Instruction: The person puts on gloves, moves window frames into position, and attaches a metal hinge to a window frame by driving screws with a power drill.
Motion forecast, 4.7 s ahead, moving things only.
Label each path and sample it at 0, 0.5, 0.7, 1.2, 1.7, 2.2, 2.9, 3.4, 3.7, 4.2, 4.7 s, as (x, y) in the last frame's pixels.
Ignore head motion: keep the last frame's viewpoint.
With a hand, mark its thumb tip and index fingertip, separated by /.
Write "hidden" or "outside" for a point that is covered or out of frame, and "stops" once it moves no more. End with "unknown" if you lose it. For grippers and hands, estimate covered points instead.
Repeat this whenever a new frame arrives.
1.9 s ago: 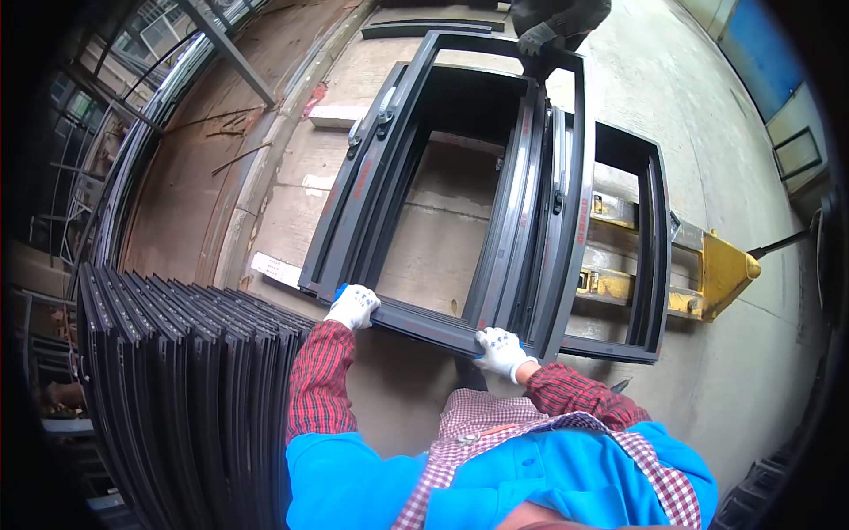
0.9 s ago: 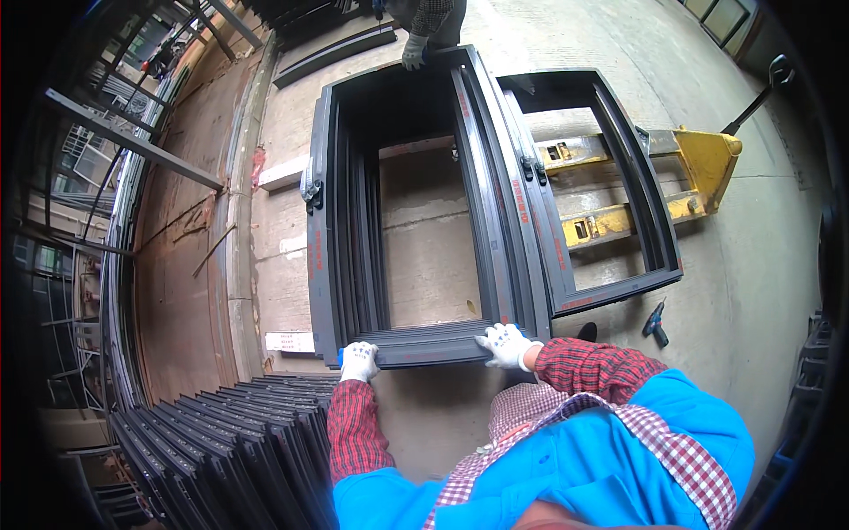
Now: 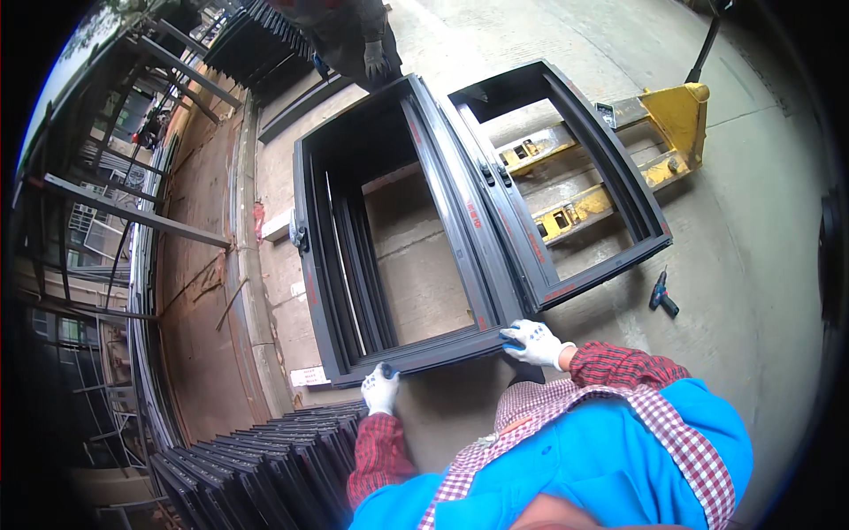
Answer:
left hand: (394, 376)/(383, 368) (566, 399)/(559, 391) (578, 383)/(569, 377) (594, 341)/(583, 344) (618, 310)/(610, 314) (686, 267)/(695, 272) (618, 247)/(609, 249) (623, 246)/(612, 245) (622, 244)/(613, 243) (597, 278)/(605, 253) (593, 279)/(596, 255)
right hand: (507, 349)/(503, 334) (631, 385)/(632, 383) (656, 402)/(656, 405) (663, 374)/(658, 377) (681, 362)/(672, 367) (706, 361)/(703, 362) (664, 334)/(662, 335) (656, 279)/(655, 274) (671, 251)/(673, 245) (626, 264)/(630, 241) (626, 265)/(630, 239)

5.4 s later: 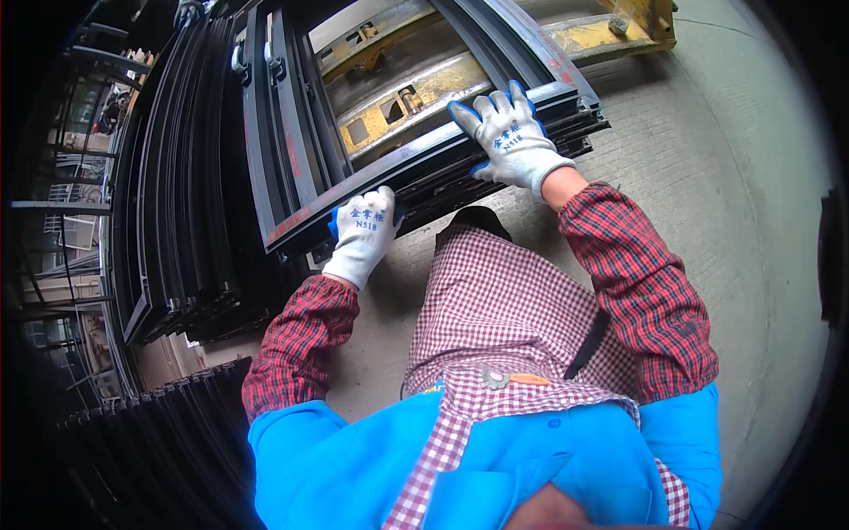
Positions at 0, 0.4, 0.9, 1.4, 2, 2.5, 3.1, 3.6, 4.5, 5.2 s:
blue cordless drill: (636, 229) (636, 229) (636, 229) (636, 229) (636, 229) (604, 240) (664, 226) (560, 252) (550, 234) (548, 229)
metal friction hinge: (464, 162) (464, 162) (455, 150) (514, 120) (491, 73) (491, 73) (491, 73) (466, 63) (465, 61) (460, 58)
left hand: (390, 212)/(377, 205) (377, 206)/(372, 201) (333, 139)/(337, 139) (362, 139)/(356, 154) (359, 143)/(353, 153) (346, 144)/(342, 149) (419, 117)/(405, 116) (471, 85)/(445, 78) (477, 84)/(437, 69) (469, 90)/(444, 81)
right hand: (480, 164)/(457, 106) (480, 169)/(457, 107) (458, 160)/(447, 107) (367, 186)/(379, 171) (661, 65)/(657, 55) (610, 263)/(618, 235) (633, 237)/(632, 220) (548, 255)/(567, 220) (526, 242)/(526, 223) (517, 228)/(530, 204)

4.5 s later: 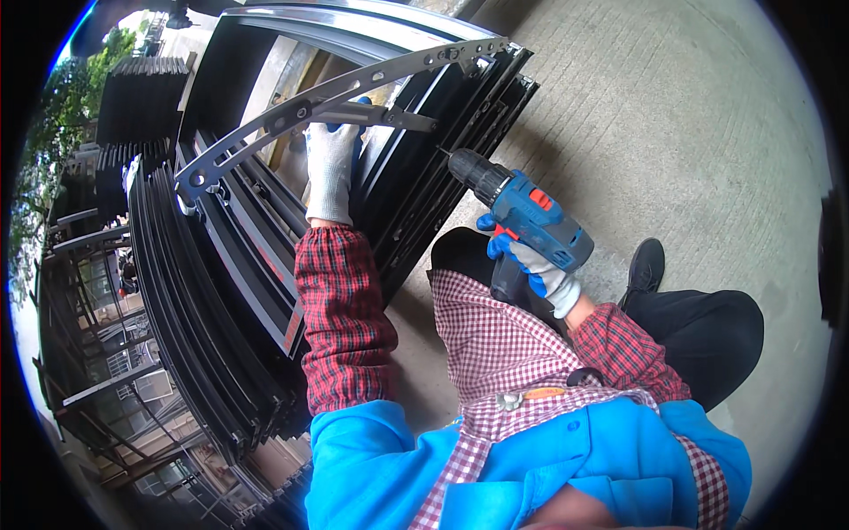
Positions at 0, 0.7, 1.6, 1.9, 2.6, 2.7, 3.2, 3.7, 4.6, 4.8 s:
blue cordless drill: (527, 219) (521, 216) (527, 213) (526, 210) (514, 210) (515, 212) (519, 208) (509, 213) (540, 186) (541, 168)
metal friction hinge: (332, 101) (332, 96) (326, 91) (328, 85) (316, 84) (316, 85) (344, 80) stops
left hand: (365, 109)/(330, 114) (366, 116)/(346, 119) (364, 113)/(354, 112) (368, 112)/(360, 109) (376, 103)/(365, 101) (373, 104)/(362, 103) (383, 157)/(384, 147) (419, 151)/(425, 151) (402, 170)/(402, 167) (414, 180)/(405, 178)
right hand: (505, 241)/(495, 220) (488, 232)/(489, 196) (505, 231)/(494, 209) (501, 229)/(489, 213) (494, 228)/(481, 218) (495, 228)/(482, 222) (498, 230)/(487, 214) (493, 219)/(488, 202) (515, 218)/(505, 199) (517, 201)/(505, 191)

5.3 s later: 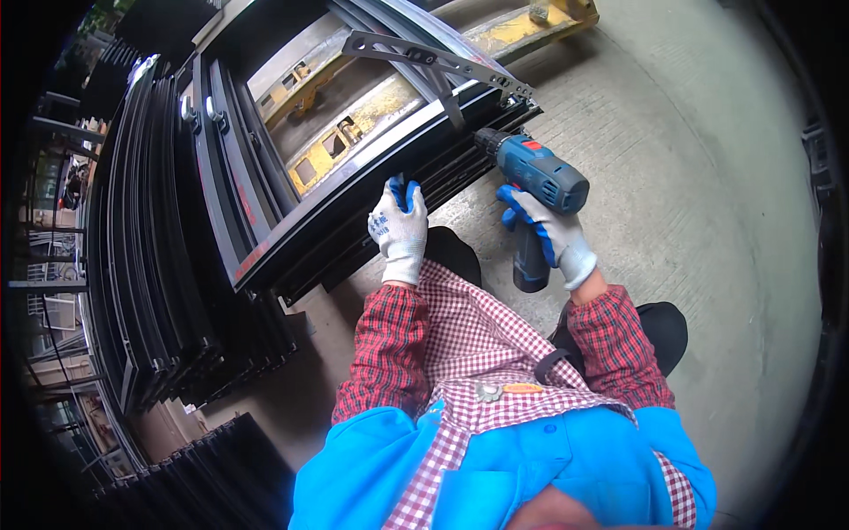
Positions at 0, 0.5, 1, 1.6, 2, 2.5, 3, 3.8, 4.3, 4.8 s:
blue cordless drill: (535, 179) (521, 186) (503, 169) (505, 173) (499, 175) (538, 181) (574, 188) (536, 195) (524, 199) (524, 201)
metal friction hinge: (440, 66) (440, 66) (440, 66) (440, 66) (440, 66) (440, 66) (440, 66) (420, 77) (417, 77) (401, 77)
left hand: (409, 189)/(398, 186) (402, 194)/(388, 192) (406, 194)/(389, 193) (404, 195)/(388, 190) (403, 192)/(394, 183) (391, 191)/(387, 182) (372, 174)/(377, 164) (440, 115)/(417, 109) (440, 112)/(421, 104) (427, 118)/(405, 95)
right hand: (510, 203)/(502, 194) (505, 201)/(491, 196) (493, 179)/(478, 179) (497, 187)/(481, 186) (489, 195)/(475, 191) (532, 196)/(510, 189) (568, 194)/(543, 184) (523, 196)/(506, 186) (497, 202)/(492, 194) (500, 204)/(496, 196)

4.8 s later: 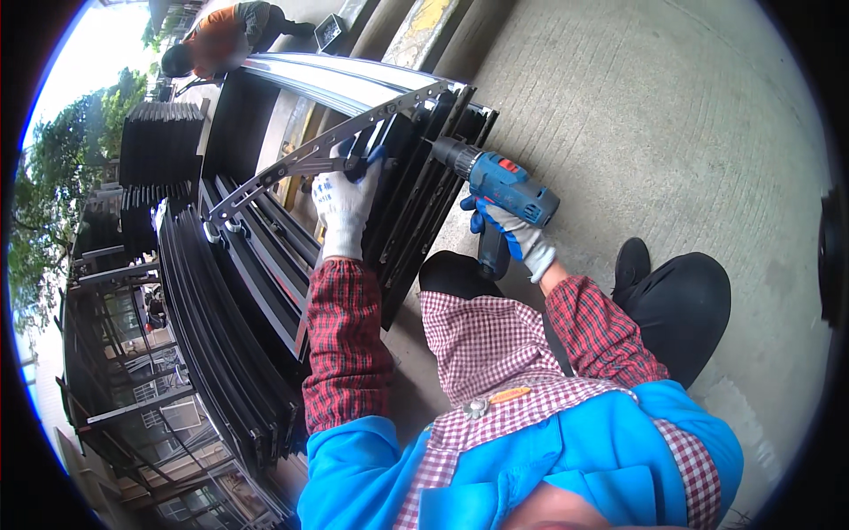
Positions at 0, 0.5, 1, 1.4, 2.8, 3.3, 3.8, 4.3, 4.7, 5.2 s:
blue cordless drill: (501, 189) (503, 187) (503, 191) (538, 185) (499, 189) (499, 190) (498, 190) (497, 192) (498, 191) (487, 226)
left hand: (370, 163)/(344, 152) (426, 149)/(425, 153) (424, 128)/(429, 130) (407, 175)/(411, 172) (374, 152)/(364, 148) (373, 148)/(364, 143) (377, 147)/(366, 140) (373, 146)/(363, 136) (375, 145)/(364, 136) (380, 147)/(368, 138)
right hand: (476, 206)/(471, 199) (479, 202)/(474, 199) (482, 210)/(480, 209) (513, 205)/(504, 193) (477, 208)/(467, 200) unknown

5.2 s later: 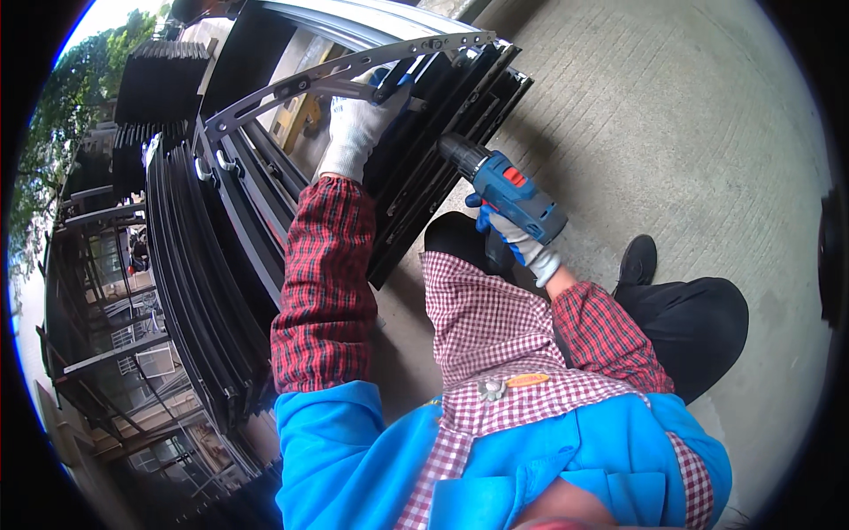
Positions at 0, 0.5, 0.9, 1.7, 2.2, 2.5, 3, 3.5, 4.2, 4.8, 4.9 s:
blue cordless drill: (508, 193) (492, 199) (491, 201) (486, 203) (476, 218) (484, 214) (487, 215) (492, 205) (498, 215) (593, 78) (597, 44)
right hand: (482, 208)/(475, 199) (467, 217)/(461, 211) (466, 221)/(461, 214) (473, 217)/(472, 184) (472, 221)/(470, 172) (467, 225)/(471, 177) (464, 227)/(472, 172) (475, 219)/(479, 169) (483, 223)/(489, 178) (559, 80)/(554, 72) (562, 48)/(562, 39)

